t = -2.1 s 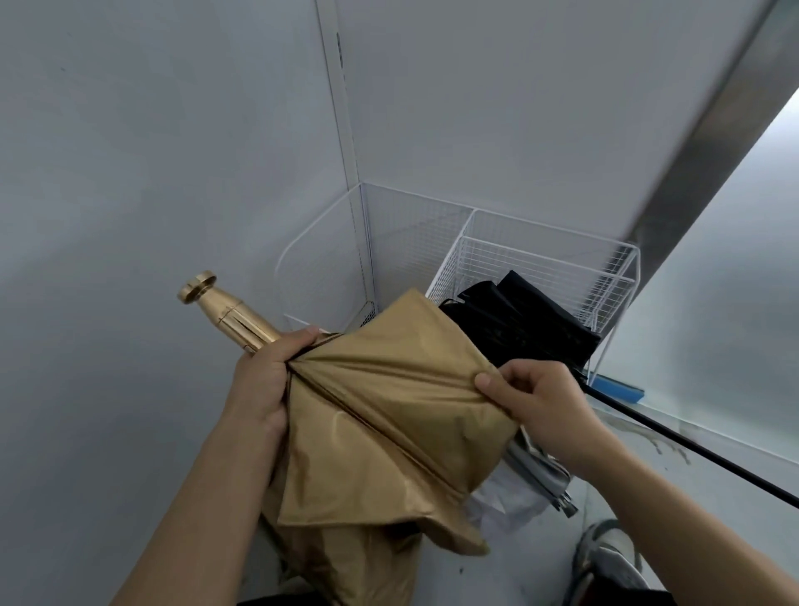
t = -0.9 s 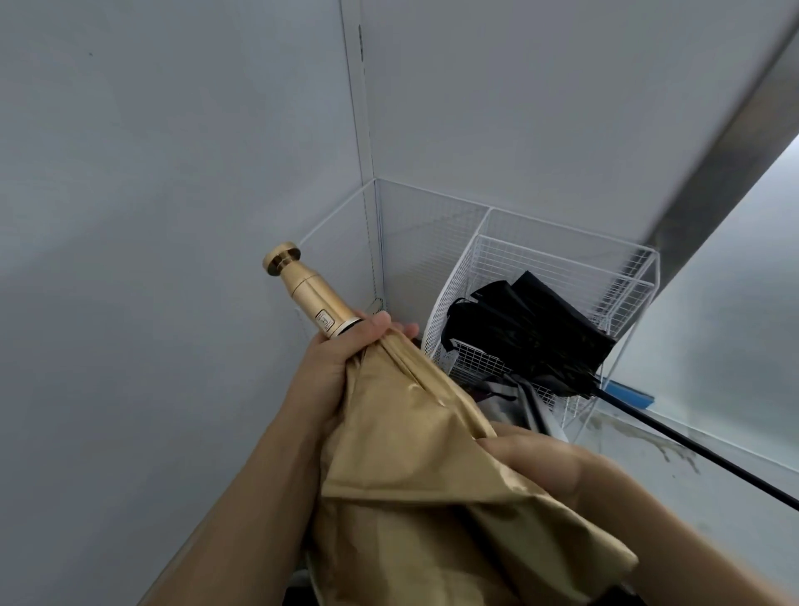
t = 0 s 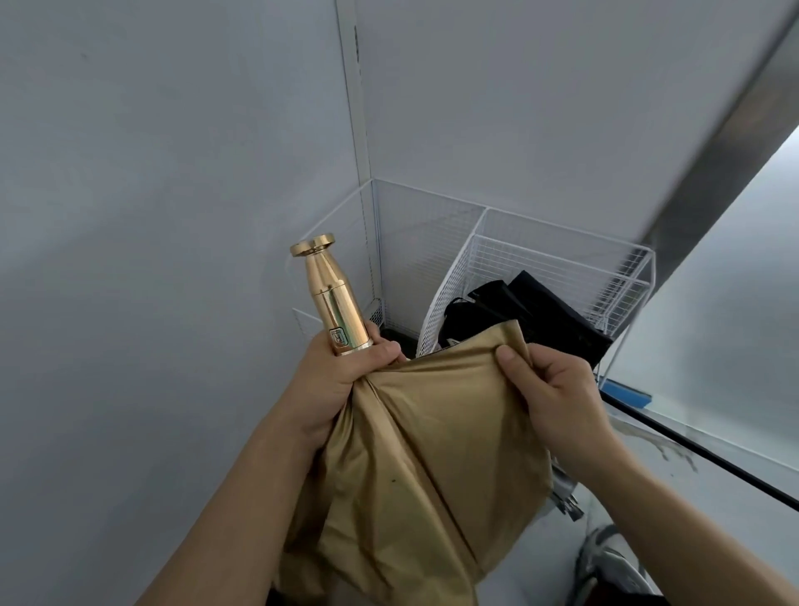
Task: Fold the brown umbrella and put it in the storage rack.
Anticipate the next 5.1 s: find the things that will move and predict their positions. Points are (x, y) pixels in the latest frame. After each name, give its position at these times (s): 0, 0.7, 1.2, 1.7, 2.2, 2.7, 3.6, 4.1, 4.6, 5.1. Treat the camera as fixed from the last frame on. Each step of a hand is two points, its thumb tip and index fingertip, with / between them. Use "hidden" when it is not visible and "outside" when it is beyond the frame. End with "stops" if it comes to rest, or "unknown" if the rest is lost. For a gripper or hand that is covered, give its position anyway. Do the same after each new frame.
golden-brown folding umbrella: (399, 444) (374, 430) (362, 431) (412, 448) (395, 426) (384, 426) (406, 448) (359, 430) (393, 433) (380, 427)
left hand: (405, 351)/(382, 340) (341, 326)/(331, 333) (338, 342)/(323, 345) (419, 356)/(393, 351) (379, 334)/(347, 333) (338, 319)/(326, 322) (397, 325)/(399, 341) (338, 337)/(322, 337) (388, 338)/(367, 336) (333, 311)/(323, 325)
right hand: (500, 343)/(508, 385) (492, 360)/(503, 357) (467, 420)/(444, 401) (496, 344)/(506, 393) (472, 378)/(495, 413) (493, 360)/(502, 389) (434, 473)/(420, 476) (414, 484)/(407, 418) (491, 355)/(490, 390) (483, 359)/(507, 408)

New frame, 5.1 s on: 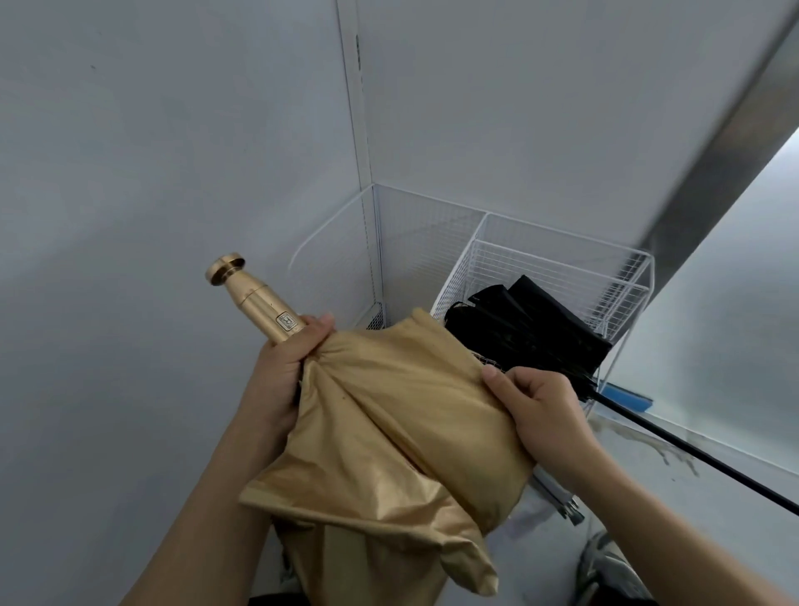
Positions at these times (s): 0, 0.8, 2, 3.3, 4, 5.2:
golden-brown folding umbrella: (381, 431) (369, 436) (377, 429) (359, 441) (356, 449) (353, 457)
left hand: (334, 317)/(324, 330) (348, 333)/(329, 337) (337, 318)/(329, 336) (356, 340)/(337, 343) (389, 364)/(373, 364) (385, 372)/(365, 373)
right hand: (482, 364)/(506, 413) (458, 385)/(475, 417) (471, 379)/(487, 417) (432, 462)/(408, 430) (443, 528)/(448, 510) (454, 489)/(473, 475)

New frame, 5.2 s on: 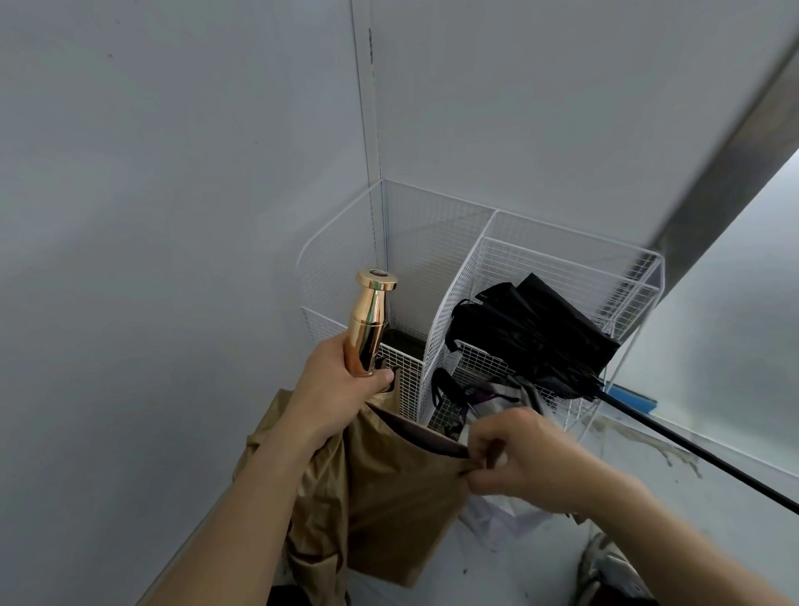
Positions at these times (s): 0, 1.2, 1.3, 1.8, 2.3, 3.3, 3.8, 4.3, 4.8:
golden-brown folding umbrella: (362, 450) (384, 422) (393, 421) (399, 435) (362, 419) (367, 417) (392, 430) (391, 425) (380, 417)
left hand: (395, 367)/(374, 367) (372, 318)/(359, 337) (379, 318)/(369, 337) (384, 334)/(380, 337) (349, 320)/(335, 323) (342, 319)/(325, 326) (391, 336)/(372, 341) (363, 320)/(350, 330) (331, 305)/(336, 324)
right hand: (462, 484)/(481, 471) (403, 489)/(419, 412) (418, 488)/(427, 437) (427, 466)/(415, 446) (452, 421)/(446, 404) (465, 403)/(458, 399) (502, 354)/(490, 374) (480, 364)/(494, 404) (472, 378)/(488, 415)

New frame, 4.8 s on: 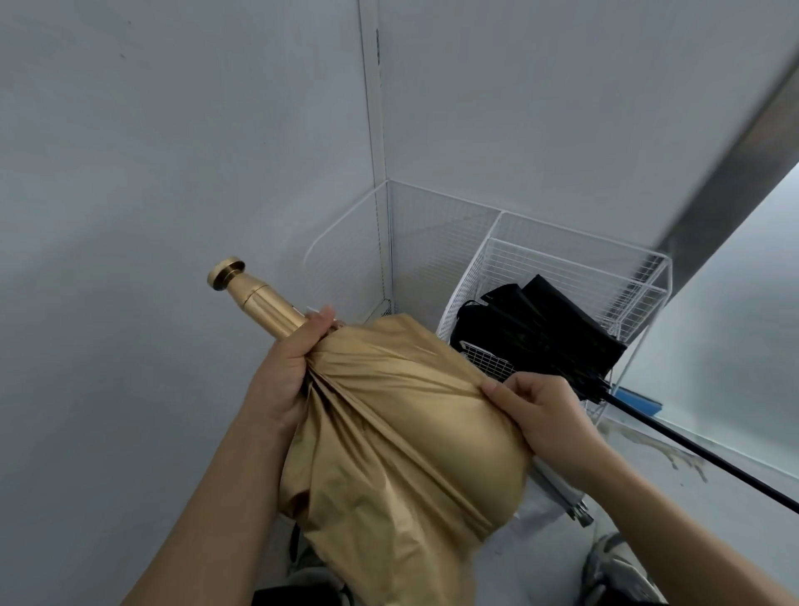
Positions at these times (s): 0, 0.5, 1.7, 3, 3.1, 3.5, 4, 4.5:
golden-brown folding umbrella: (387, 419) (397, 421) (366, 427) (413, 430) (415, 434) (380, 423) (419, 435) (393, 428)
left hand: (339, 306)/(344, 325) (372, 317)/(372, 332) (367, 325)/(353, 325) (397, 334)/(382, 340) (394, 331)/(379, 339) (352, 326)/(343, 338) (408, 332)/(395, 343) (384, 330)/(368, 341)
right hand: (479, 380)/(495, 417) (411, 491)/(423, 416) (443, 452)/(436, 432) (483, 367)/(502, 416) (465, 383)/(484, 425) (471, 420)/(461, 360) (486, 363)/(510, 413) (426, 435)/(430, 388)

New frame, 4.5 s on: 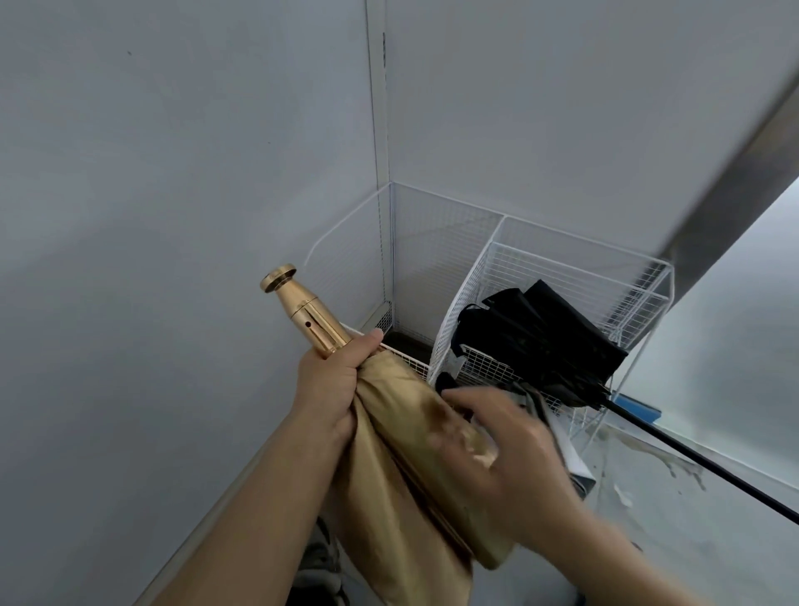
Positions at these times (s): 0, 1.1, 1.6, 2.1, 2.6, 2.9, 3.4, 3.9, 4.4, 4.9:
golden-brown folding umbrella: (393, 431) (363, 427) (380, 427) (384, 426) (392, 432) (395, 432) (421, 440) (395, 428) (376, 413) (379, 420)
left hand: (385, 332)/(370, 343) (345, 342)/(327, 337) (358, 343)/(338, 341) (376, 345)/(362, 342) (392, 348)/(373, 347) (395, 348)/(377, 348) (417, 346)/(403, 347) (363, 328)/(356, 341) (336, 325)/(325, 338) (363, 335)/(348, 343)
right hand: (427, 439)/(432, 391) (416, 498)/(420, 393) (452, 423)/(440, 418) (486, 381)/(474, 409) (487, 381)/(480, 376) (464, 407)/(451, 423) (491, 368)/(496, 406) (463, 390)/(473, 418) (475, 392)/(485, 406) (439, 433)/(438, 426)

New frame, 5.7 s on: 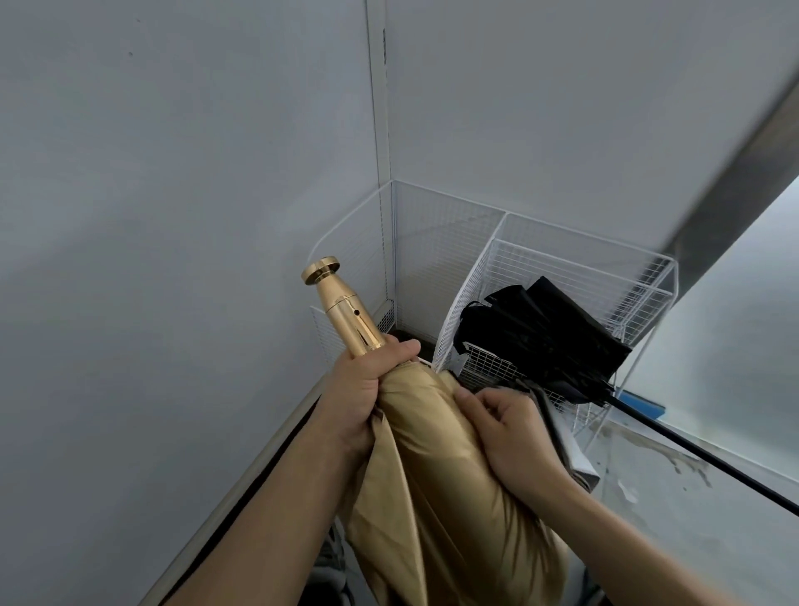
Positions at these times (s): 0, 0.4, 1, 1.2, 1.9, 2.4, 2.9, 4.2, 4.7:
golden-brown folding umbrella: (424, 437) (390, 419) (392, 413) (411, 420) (392, 431) (430, 437) (384, 417) (433, 436) (419, 424)
left hand: (424, 347)/(407, 349) (358, 328)/(346, 336) (378, 317)/(375, 339) (377, 312)/(390, 326) (378, 345)/(362, 345) (425, 351)/(411, 347) (350, 317)/(351, 333) (429, 338)/(413, 343) (417, 351)/(393, 344)
right hand: (454, 388)/(473, 433) (470, 390)/(478, 430) (441, 493)/(439, 435) (456, 502)/(431, 463) (484, 384)/(475, 403) (466, 381)/(485, 427) (477, 383)/(490, 423) (485, 373)/(491, 417) (465, 385)/(483, 436)

